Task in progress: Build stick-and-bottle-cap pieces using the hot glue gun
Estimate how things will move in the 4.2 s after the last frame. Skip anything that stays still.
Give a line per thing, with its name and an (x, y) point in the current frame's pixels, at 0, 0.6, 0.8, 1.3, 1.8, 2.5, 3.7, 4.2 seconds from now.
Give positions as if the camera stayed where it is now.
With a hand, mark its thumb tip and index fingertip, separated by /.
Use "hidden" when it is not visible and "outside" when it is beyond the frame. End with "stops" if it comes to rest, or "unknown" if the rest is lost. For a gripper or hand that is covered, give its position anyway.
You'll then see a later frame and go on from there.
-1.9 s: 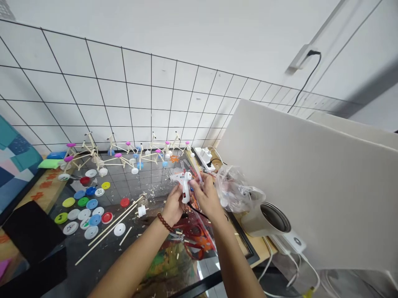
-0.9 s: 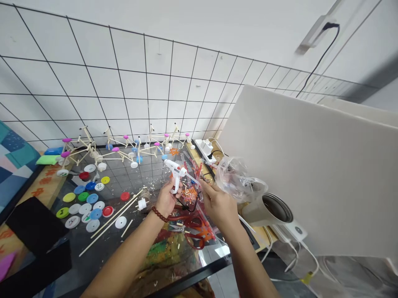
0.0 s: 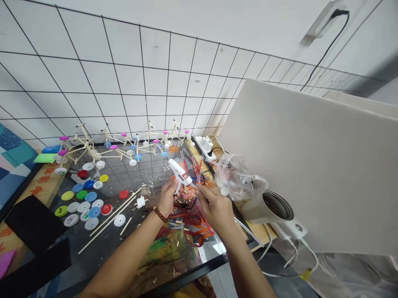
long translucent glue stick: (202, 192) (199, 187) (203, 188) (208, 191) (216, 205) stops
white bottle cap with short stick: (139, 202) (139, 202) (139, 202) (139, 202) (139, 202) (138, 203) (141, 210) (140, 211)
white bottle cap: (142, 200) (142, 200) (142, 200) (142, 200) (142, 200) (143, 202) (145, 208) (144, 210)
left hand: (177, 179)/(181, 187) (179, 180)/(183, 187) (178, 176)/(182, 182) (191, 183)/(188, 180) (123, 201)/(125, 194) (143, 208)/(143, 196) (147, 216)/(148, 202) (147, 217)/(147, 206)
right hand: (201, 192)/(196, 185) (196, 190)/(194, 184) (200, 193)/(201, 182) (209, 193)/(208, 191) (168, 200)/(165, 198) (147, 207)/(140, 196) (150, 212)/(141, 202) (149, 215)/(141, 202)

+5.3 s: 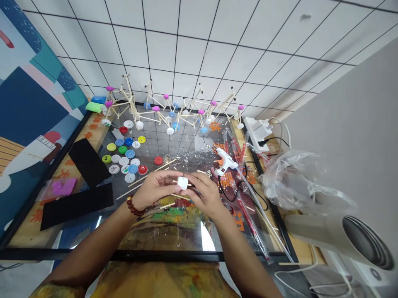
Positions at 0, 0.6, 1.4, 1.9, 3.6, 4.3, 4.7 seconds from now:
white hot glue gun: (226, 161) (226, 161) (226, 161) (226, 161) (234, 173) (199, 178) (195, 184)
long translucent glue stick: (261, 204) (261, 204) (261, 204) (261, 204) hidden (254, 228) (251, 230)
white bottle cap with short stick: (180, 183) (181, 184) (179, 183) (176, 178) (166, 174) (160, 168) (164, 169)
white bottle cap: (185, 183) (185, 184) (184, 184) (180, 176) (167, 169) (161, 163) (165, 163)
left hand: (181, 189)/(183, 175) (182, 185)/(183, 178) (184, 192)/(185, 177) (176, 178)/(178, 176) (169, 174)/(169, 165) (159, 165)/(162, 161) (163, 167)/(163, 159)
right hand: (183, 192)/(182, 175) (183, 191)/(183, 179) (184, 189)/(182, 177) (179, 194)/(187, 167) (232, 156)/(231, 158) (197, 185)/(191, 180) (194, 192)/(188, 185)

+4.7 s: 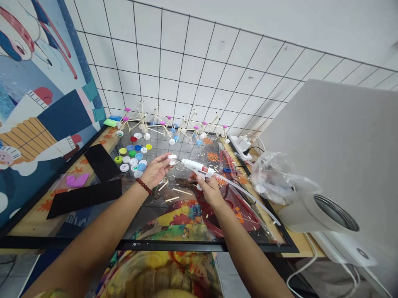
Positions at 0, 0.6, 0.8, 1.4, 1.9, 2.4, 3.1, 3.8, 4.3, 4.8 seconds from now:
white hot glue gun: (198, 168) (198, 169) (197, 169) (197, 168) (200, 166) (204, 165) (205, 165) (201, 168) stops
white bottle cap: (172, 156) (169, 153) (170, 155) (175, 159) (174, 159) hidden hidden (182, 165) stops

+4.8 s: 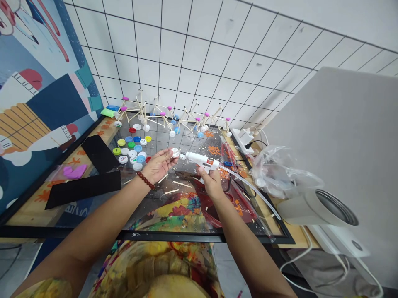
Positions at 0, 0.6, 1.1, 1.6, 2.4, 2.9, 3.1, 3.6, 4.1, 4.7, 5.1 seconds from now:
left hand: (174, 152)/(173, 150) (178, 157)/(176, 152) (178, 159)/(176, 152) (178, 155)/(177, 151) (178, 155)/(176, 151) (177, 156)/(175, 151) (176, 155)/(175, 151) (176, 155)/(174, 150) (175, 153)/(173, 149) stops
right hand: (199, 167)/(199, 171) (201, 166)/(201, 174) (201, 167)/(201, 175) (202, 167)/(200, 171) (201, 167)/(200, 173) (199, 168)/(198, 170) (199, 169)/(196, 169) (198, 169)/(193, 165) (198, 169)/(192, 163) (198, 169)/(193, 164) (200, 167)/(195, 162)

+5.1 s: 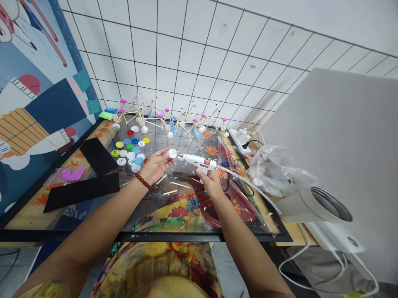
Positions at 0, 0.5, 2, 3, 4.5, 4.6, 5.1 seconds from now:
white hot glue gun: (199, 161) (199, 161) (197, 163) (197, 163) (198, 163) (198, 162) (208, 157)
left hand: (171, 153)/(170, 150) (171, 153)/(170, 150) (173, 155)/(171, 151) (172, 153)/(169, 150) (175, 157)/(171, 152) (175, 157)/(170, 151) (166, 149)/(163, 147)
right hand: (197, 168)/(192, 162) (196, 168)/(192, 161) (194, 170)/(190, 163) (194, 170)/(189, 164) (195, 169)/(190, 163) (195, 170)/(190, 164) (205, 163)/(200, 162)

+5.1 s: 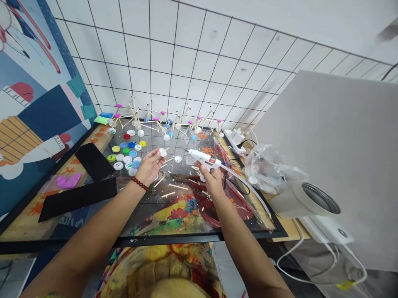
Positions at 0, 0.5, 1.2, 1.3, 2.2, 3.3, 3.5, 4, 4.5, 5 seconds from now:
white bottle cap with short stick: (163, 152) (162, 151) (161, 150) (162, 151) (173, 161) stops
left hand: (163, 152)/(160, 150) (159, 152)/(158, 150) (158, 151)/(156, 149) (159, 152)/(157, 150) (174, 161)/(172, 157) (175, 162)/(172, 158) (175, 162)/(172, 158) (174, 161)/(173, 158) (175, 162)/(173, 158) (178, 163)/(173, 158)
right hand: (201, 165)/(197, 164) (206, 156)/(208, 160) (176, 162)/(180, 156) (177, 162)/(179, 158) (177, 170)/(179, 158) stops

